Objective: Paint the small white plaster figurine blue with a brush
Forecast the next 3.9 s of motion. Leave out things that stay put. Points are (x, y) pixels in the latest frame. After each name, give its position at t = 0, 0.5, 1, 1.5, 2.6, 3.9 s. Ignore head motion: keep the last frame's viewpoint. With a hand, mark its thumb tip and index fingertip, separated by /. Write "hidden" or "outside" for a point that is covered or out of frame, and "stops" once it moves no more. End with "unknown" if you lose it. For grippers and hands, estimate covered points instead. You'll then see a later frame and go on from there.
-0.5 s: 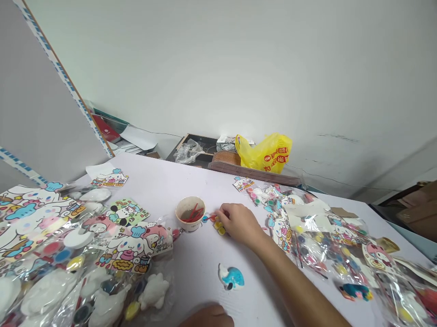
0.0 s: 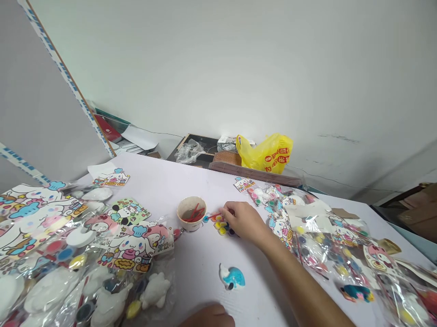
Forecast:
thin red paintbrush: (219, 214) (233, 217) (263, 289) (263, 296) (269, 292) (270, 288)
right hand: (222, 209)/(227, 221) (241, 214)/(250, 231) (279, 292)/(284, 315) (275, 296)/(282, 319) (283, 293)/(287, 314) (282, 291)/(281, 304)

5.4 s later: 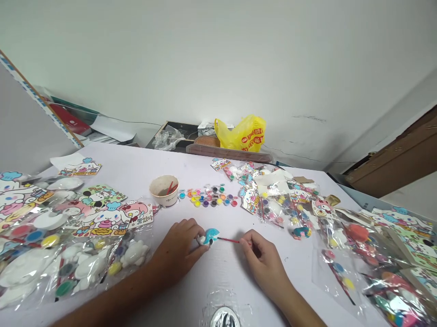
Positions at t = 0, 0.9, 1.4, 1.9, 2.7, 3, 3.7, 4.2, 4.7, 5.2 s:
thin red paintbrush: (233, 241) (233, 242) (232, 239) (227, 240) (232, 239) (232, 240) (232, 245) (229, 247) stops
right hand: (240, 239)/(246, 254) (241, 240)/(249, 255) (241, 239)/(247, 253) (232, 242)/(236, 255) (237, 243)/(239, 255) (239, 243)/(241, 256) (238, 247)/(243, 260) (237, 250)/(243, 263) (235, 252)/(244, 266) (235, 253)/(245, 268)

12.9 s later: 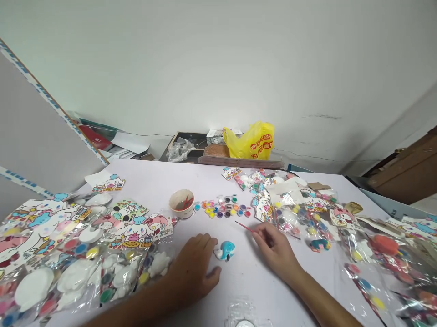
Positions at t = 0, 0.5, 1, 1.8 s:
thin red paintbrush: (249, 229) (207, 203) stops
left hand: (212, 268)/(219, 246) (215, 271)/(220, 256) stops
right hand: (254, 230)/(255, 237) (210, 201)/(212, 206) (206, 202)/(210, 208) (205, 202)/(210, 208)

